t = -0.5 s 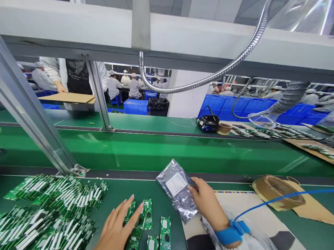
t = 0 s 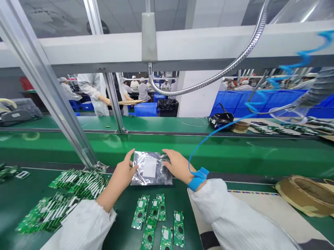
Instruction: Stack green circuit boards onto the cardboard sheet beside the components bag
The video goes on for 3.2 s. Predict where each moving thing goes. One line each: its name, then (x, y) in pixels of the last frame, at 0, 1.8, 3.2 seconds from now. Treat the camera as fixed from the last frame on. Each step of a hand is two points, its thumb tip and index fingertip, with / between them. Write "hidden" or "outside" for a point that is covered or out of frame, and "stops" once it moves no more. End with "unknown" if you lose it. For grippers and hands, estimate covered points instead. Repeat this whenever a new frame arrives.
large brown cardboard sheet: hidden (243, 212) (246, 191)
left hand: (139, 164)/(136, 152) (224, 205)/(218, 191) (238, 205)/(232, 186)

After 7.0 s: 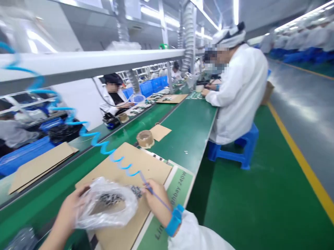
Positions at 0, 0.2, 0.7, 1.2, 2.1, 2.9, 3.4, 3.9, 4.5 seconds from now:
clear plastic bag of components: (107, 203) (112, 207) (114, 211) (128, 206) (141, 193) (141, 188) (143, 187) stops
left hand: (96, 184)/(96, 183) (100, 189)/(100, 187) (104, 193)/(106, 194) (105, 205)/(109, 197) (117, 205)/(117, 204) (108, 179)/(118, 177) (115, 186)/(115, 189) (112, 190)/(115, 194) (107, 187)/(107, 186)
right hand: (139, 185)/(140, 185) (122, 187)/(119, 187) (113, 197)/(104, 182) (135, 180)/(126, 189) (141, 170)/(143, 169) (145, 165)/(144, 164) (145, 164)/(146, 162) stops

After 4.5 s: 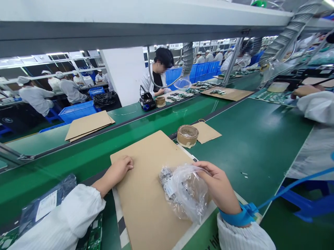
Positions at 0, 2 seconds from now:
clear plastic bag of components: (184, 190) (127, 174)
left hand: (137, 168)/(137, 166) (128, 149)/(125, 149)
right hand: (195, 168)/(193, 166) (233, 168)/(235, 164)

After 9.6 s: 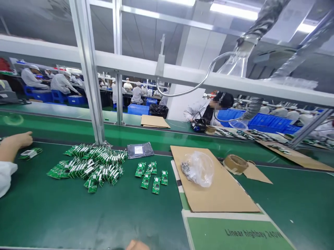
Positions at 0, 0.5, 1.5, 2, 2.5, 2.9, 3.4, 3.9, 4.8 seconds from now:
clear plastic bag of components: (198, 169) (194, 168) (141, 144) (140, 143) (134, 143) stops
green circuit board: (154, 167) (154, 167) (154, 167) (154, 167) (154, 167) (150, 164) (162, 159) (177, 146) (176, 173)
green circuit board: (149, 169) (149, 169) (149, 169) (149, 169) (149, 169) (148, 164) (161, 157) (176, 146) (174, 173)
green circuit board: (164, 177) (164, 177) (164, 177) (164, 177) (164, 177) (164, 177) (164, 177) (164, 177) (175, 175)
green circuit board: (156, 185) (156, 185) (156, 185) (156, 185) (156, 185) (156, 185) (156, 185) (156, 185) (170, 173)

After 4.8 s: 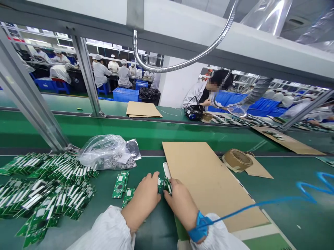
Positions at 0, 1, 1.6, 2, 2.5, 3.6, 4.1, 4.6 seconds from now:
green circuit board: (168, 185) (173, 190) (173, 180) (171, 184) (165, 181) (162, 183) (165, 186) (165, 186)
green circuit board: (166, 185) (171, 191) (171, 180) (170, 184) (164, 181) (160, 183) (163, 186) (164, 186)
green circuit board: (168, 188) (170, 194) (170, 180) (167, 181) (164, 183) (159, 185) (162, 187) (163, 186)
green circuit board: (160, 184) (167, 182) (168, 177) (168, 181) (163, 180) (158, 183) (161, 185) (162, 184)
green circuit board: (128, 198) (128, 198) (128, 198) (128, 198) (145, 208) hidden hidden (157, 193)
left hand: (161, 189)/(159, 176) (164, 180)/(164, 174) (171, 182)/(170, 181) (172, 184)/(168, 190) (150, 203)/(148, 197) (142, 192)/(142, 186) (128, 200)/(140, 183) (149, 191)/(157, 176)
right hand: (165, 189)/(166, 183) (167, 182)/(167, 179) (168, 179)/(168, 176) (166, 182)/(166, 178) (166, 186)/(165, 172) (163, 189)/(165, 173) (165, 191)/(166, 177) (165, 189)/(167, 176)

